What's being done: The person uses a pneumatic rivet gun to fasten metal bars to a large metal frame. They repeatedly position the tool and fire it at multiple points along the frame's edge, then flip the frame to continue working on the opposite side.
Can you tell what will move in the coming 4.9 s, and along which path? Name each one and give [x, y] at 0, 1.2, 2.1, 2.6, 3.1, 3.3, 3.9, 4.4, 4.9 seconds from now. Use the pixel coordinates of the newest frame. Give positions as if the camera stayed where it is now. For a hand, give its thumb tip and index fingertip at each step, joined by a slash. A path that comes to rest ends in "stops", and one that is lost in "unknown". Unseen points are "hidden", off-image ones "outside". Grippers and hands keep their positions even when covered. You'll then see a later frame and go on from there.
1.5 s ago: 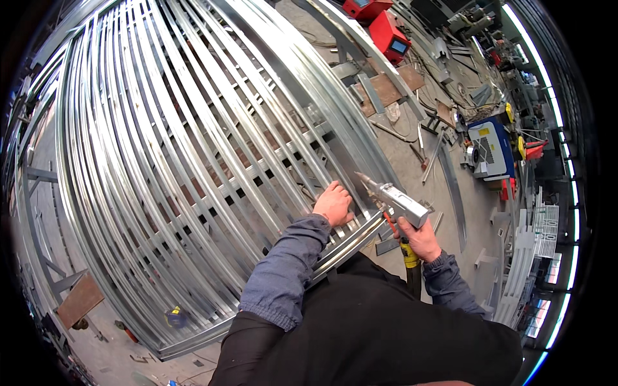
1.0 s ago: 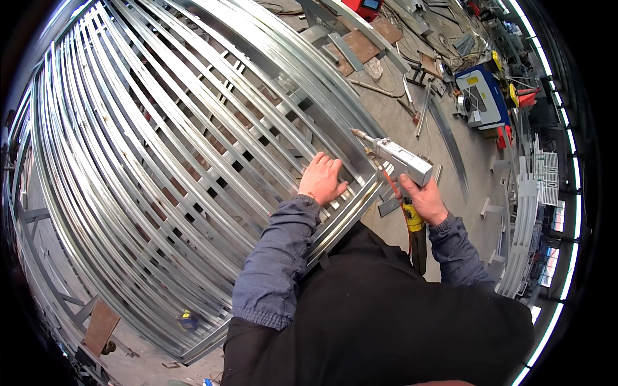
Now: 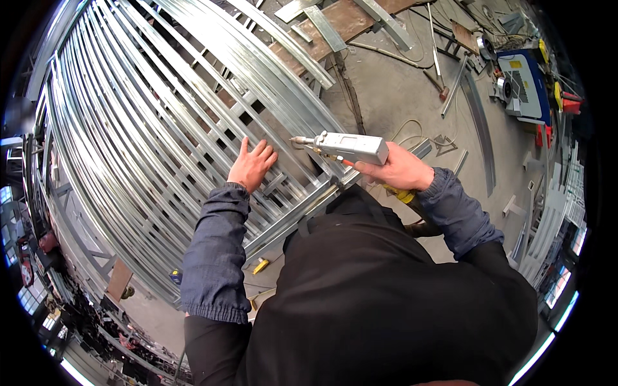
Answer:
silver gun tool with yellow-taped handle: [351, 149] [298, 163] [298, 166] [301, 161] [304, 158] [304, 158] [304, 160] [306, 164] [310, 152]
left hand: [265, 164]/[274, 152] [267, 168]/[276, 152] [266, 171]/[276, 152] [265, 171]/[276, 153] [264, 172]/[276, 153] [265, 171]/[276, 154] [265, 171]/[276, 154] [264, 171]/[276, 154] [232, 200]/[227, 179]
right hand: [355, 167]/[346, 154] [310, 173]/[324, 169] [308, 178]/[319, 171] [312, 171]/[322, 164] [315, 168]/[331, 162] [315, 169]/[331, 161] [315, 172]/[332, 161] [317, 175]/[330, 165] [318, 171]/[312, 162]

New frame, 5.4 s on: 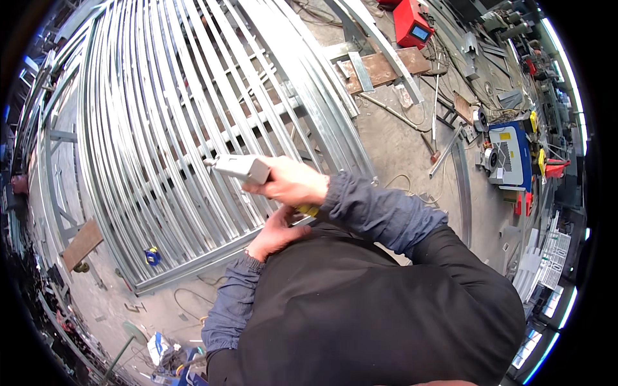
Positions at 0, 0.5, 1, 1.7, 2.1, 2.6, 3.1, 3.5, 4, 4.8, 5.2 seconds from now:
silver gun tool with yellow-taped handle: [241, 169] [198, 221] [198, 223] [200, 220] [198, 218] [198, 217] [215, 191] [302, 133] [373, 120] [345, 151] [340, 151]
short metal spacer piece: [294, 181] [291, 180] [289, 181] [308, 166] [304, 169] [306, 168] stops
left hand: [303, 227]/[303, 204] [273, 237]/[266, 221] [270, 235]/[263, 220] [272, 231]/[263, 215] [270, 228]/[262, 214] [270, 227]/[262, 214] [294, 215]/[291, 199] [365, 200]/[368, 181] [291, 166]/[296, 161] [297, 154]/[305, 145] unknown
right hand: [248, 188]/[244, 165] [295, 182]/[290, 172] [300, 183]/[298, 178] [313, 167]/[312, 164] [315, 169]/[305, 157] [310, 158]/[312, 149] [258, 216]/[251, 179] [305, 154]/[308, 114] [377, 133]/[368, 128] [354, 161]/[359, 162] [349, 160]/[352, 162]

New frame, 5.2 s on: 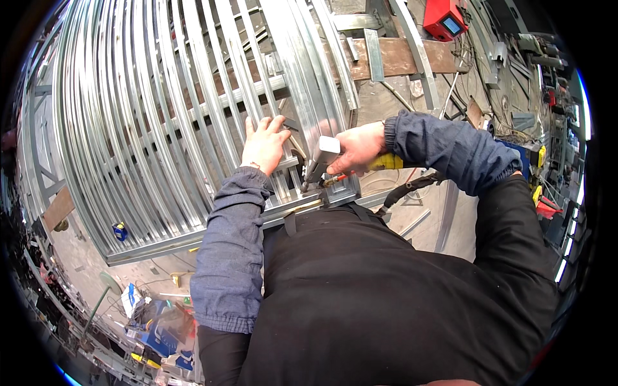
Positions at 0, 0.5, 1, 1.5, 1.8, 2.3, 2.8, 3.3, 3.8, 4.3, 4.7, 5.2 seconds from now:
silver gun tool with yellow-taped handle: [323, 158] [319, 159] [317, 164] [322, 165] [341, 161] [381, 186] [378, 212] [381, 203] [363, 160] [352, 138] [378, 119] [385, 119]
short metal spacer piece: [287, 163] [287, 163] [287, 163] [287, 163] [287, 163] [285, 162] [288, 159] [300, 164] [216, 208] [201, 214] [229, 189] [288, 151]
right hand: [329, 175]/[334, 173] [326, 176]/[335, 172] [326, 182]/[337, 174] [330, 184]/[339, 177] [349, 180]/[353, 176] [383, 204]/[375, 187] [367, 225]/[366, 213] [369, 216]/[369, 201] [346, 174]/[349, 156] [336, 153]/[340, 135] [362, 131]/[362, 116] [374, 128]/[372, 114]

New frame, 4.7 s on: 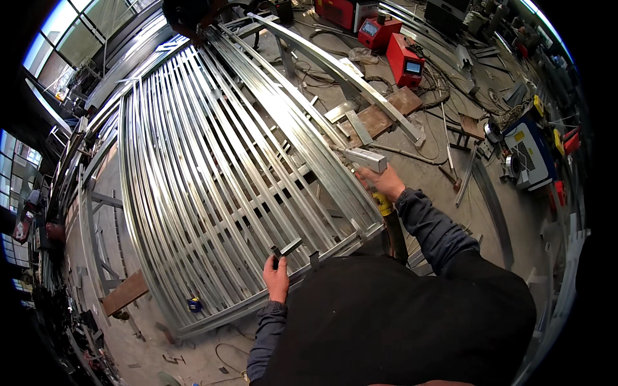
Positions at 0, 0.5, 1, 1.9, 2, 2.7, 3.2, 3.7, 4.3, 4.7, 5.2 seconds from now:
silver gun tool with yellow-taped handle: [366, 160] [374, 161] [360, 165] [357, 177] [357, 178] stops
short metal spacer piece: [289, 248] [323, 210] [329, 220] stops
left hand: [283, 258]/[279, 255] [322, 217]/[317, 211] [327, 229]/[326, 218] stops
right hand: [358, 170]/[358, 165] [368, 169]/[367, 163] [356, 173]/[361, 164] [355, 189]/[359, 173] stops

